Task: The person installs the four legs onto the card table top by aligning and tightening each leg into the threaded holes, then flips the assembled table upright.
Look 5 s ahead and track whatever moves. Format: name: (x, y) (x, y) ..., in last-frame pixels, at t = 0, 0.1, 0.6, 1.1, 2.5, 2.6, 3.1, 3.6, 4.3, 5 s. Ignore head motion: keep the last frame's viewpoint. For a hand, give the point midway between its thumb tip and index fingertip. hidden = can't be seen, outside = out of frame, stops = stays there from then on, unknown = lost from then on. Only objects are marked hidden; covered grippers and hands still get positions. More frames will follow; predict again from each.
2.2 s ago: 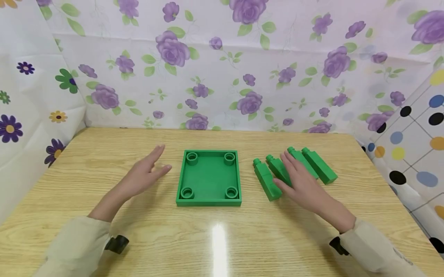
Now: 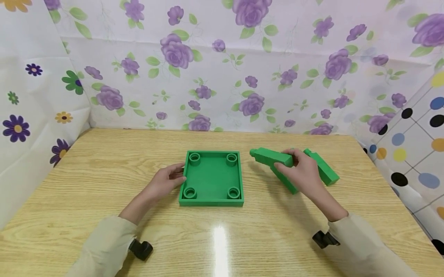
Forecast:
green plastic table leg: (271, 158) (271, 158) (261, 148) (241, 138) (196, 142) (195, 142) (194, 143) stops
right hand: (274, 158) (273, 155) (264, 147) (244, 131) (192, 129) (191, 129) (188, 133) (189, 136) (189, 131) (187, 136)

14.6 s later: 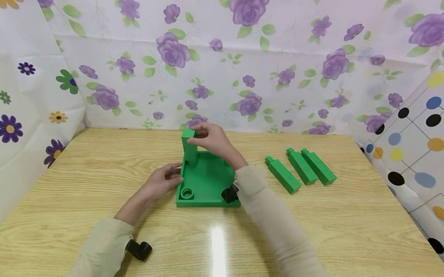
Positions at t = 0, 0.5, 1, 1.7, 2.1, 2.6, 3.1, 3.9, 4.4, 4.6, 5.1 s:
green plastic table leg: (283, 175) (283, 175) (283, 175) (283, 175) (283, 175) (283, 175) (283, 175) (284, 174) (284, 173) (283, 174) (275, 159)
right hand: (188, 135) (187, 136) (187, 137) (194, 139) (226, 142) (265, 153) (281, 169) (285, 180) (287, 180) (286, 180) (280, 166)

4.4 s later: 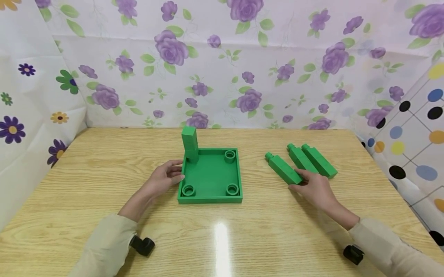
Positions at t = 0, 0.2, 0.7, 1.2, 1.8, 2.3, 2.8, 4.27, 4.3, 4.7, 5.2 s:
green plastic table leg: (284, 169) (282, 170) (275, 155) (258, 144) (255, 132) (254, 129) (243, 134) (229, 142) stops
right hand: (287, 176) (287, 176) (280, 162) (267, 146) (263, 130) (261, 121) (246, 123) (226, 132) (225, 132) (225, 127) (229, 127)

